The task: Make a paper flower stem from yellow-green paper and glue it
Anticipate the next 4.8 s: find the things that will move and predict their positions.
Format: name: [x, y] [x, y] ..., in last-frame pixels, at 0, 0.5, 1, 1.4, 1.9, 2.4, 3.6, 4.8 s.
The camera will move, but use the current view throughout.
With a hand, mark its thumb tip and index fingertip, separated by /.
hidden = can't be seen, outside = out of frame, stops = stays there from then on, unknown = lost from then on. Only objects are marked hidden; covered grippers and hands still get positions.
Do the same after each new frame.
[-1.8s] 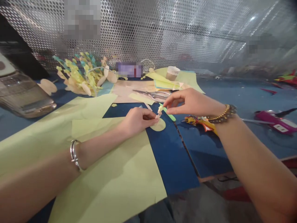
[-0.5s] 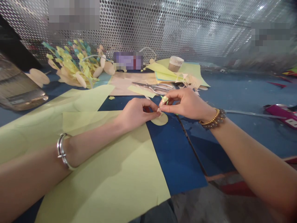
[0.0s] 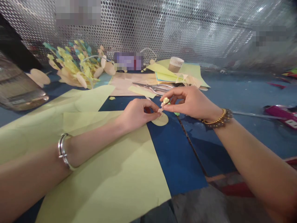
right hand: [164, 109]/[161, 101] [166, 107]/[165, 107] stops

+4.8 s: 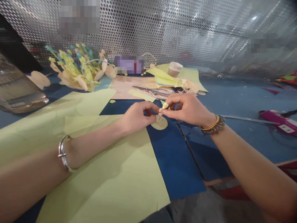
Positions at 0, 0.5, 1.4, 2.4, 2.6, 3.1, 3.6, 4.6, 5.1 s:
left hand: [157, 117]/[160, 114] [154, 117]/[161, 114] [153, 118]/[160, 115] [160, 119]/[161, 117] [161, 118]/[160, 118] [161, 118]/[161, 119] [161, 118]/[160, 120] [155, 117]/[162, 114] [151, 111]/[161, 108]
right hand: [163, 112]/[163, 113] [166, 113]/[162, 110] [162, 111]/[160, 113] [161, 112]/[161, 113] [161, 111]/[160, 113] [162, 111]/[161, 113] [162, 112]/[160, 113] [165, 112]/[160, 107] [169, 112]/[162, 103]

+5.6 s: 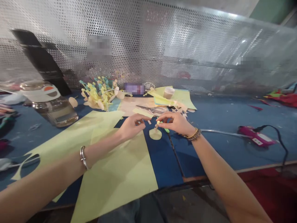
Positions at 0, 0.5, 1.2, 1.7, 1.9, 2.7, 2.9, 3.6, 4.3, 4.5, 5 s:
small paper flower stem with round yellow-green base: [156, 128] [141, 127] [139, 127] [140, 129] [139, 128] [139, 128] [139, 128] [139, 128] [141, 129] [142, 126] [142, 125]
left hand: [144, 125]/[151, 120] [142, 123]/[143, 124] [140, 122]/[142, 123] [140, 123]/[143, 124] [140, 122]/[142, 123] [139, 122]/[140, 123] [140, 123]/[141, 123] [139, 122]/[140, 122] [141, 123]/[142, 124] [139, 122]/[143, 120] [142, 127]/[143, 123]
right hand: [159, 125]/[157, 122] [143, 120]/[142, 116] [146, 119]/[145, 119] [144, 122]/[141, 121] [144, 122]/[142, 122] [142, 131]/[141, 132] [142, 132]/[142, 133] [143, 129]/[143, 130] [142, 131]/[143, 132] [143, 129]/[144, 130] [144, 128]/[144, 129]

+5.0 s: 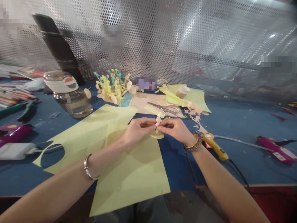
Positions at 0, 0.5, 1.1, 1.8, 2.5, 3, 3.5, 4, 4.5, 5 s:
small paper flower stem with round yellow-green base: [158, 125] [159, 130] [158, 130] [163, 128] [164, 128] [164, 127] [161, 123] [151, 121] [152, 124] [152, 124]
left hand: [157, 127]/[158, 122] [160, 130]/[159, 121] [161, 133]/[161, 121] [153, 126]/[156, 118] [153, 124]/[155, 118] [155, 118]/[157, 122] [163, 120]/[162, 124] [150, 118]/[151, 120] [153, 121]/[153, 122] [152, 119]/[154, 122]
right hand: [158, 128]/[158, 129] [160, 125]/[160, 127] [159, 126]/[159, 128] [163, 124]/[163, 125] [165, 128]/[164, 125] [172, 120]/[169, 119] [167, 118]/[163, 117] [155, 122]/[154, 124] [153, 128]/[152, 130] [153, 129]/[151, 130]

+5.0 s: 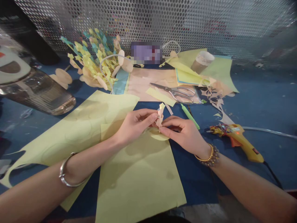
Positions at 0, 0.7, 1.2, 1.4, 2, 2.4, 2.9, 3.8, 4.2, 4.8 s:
left hand: [159, 115]/[162, 118] [160, 117]/[159, 119] [154, 111]/[155, 113] [153, 110]/[155, 108] [157, 114]/[158, 113] [161, 124]/[161, 121] [162, 124]/[162, 121] stops

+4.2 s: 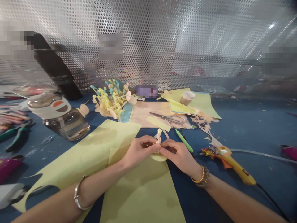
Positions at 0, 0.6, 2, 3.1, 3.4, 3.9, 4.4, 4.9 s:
small paper flower stem with round yellow-green base: [159, 142] [160, 142] [160, 140] [160, 141] [161, 144] [162, 145] [163, 147] [163, 148]
left hand: [161, 145]/[160, 146] [161, 145]/[160, 146] [160, 144]/[160, 144] [161, 145]/[159, 145] [162, 148]/[161, 149] [163, 148]/[162, 150] [163, 150]/[162, 151] [164, 151]/[162, 152]
right hand: [159, 149]/[157, 151] [160, 148]/[158, 151] [162, 146]/[159, 150] [162, 147]/[160, 150] [164, 144]/[163, 145] [165, 143]/[163, 146] [167, 142]/[165, 144] [167, 141]/[166, 144]

